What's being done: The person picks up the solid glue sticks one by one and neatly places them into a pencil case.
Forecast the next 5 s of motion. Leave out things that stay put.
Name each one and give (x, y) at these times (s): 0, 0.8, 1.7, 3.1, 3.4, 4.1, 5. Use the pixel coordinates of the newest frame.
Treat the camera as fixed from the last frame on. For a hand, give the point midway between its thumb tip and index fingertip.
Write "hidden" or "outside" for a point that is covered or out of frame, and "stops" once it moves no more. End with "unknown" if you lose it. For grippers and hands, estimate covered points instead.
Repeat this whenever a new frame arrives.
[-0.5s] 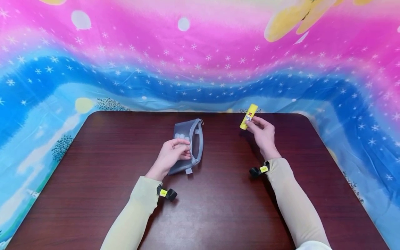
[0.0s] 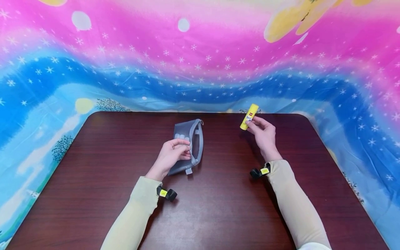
yellow glue stick: (249, 117) (246, 117) (242, 116) (232, 121) (231, 122) (230, 124) (225, 127)
right hand: (250, 119) (247, 120) (243, 118) (233, 123) (233, 124) (232, 127) (227, 129)

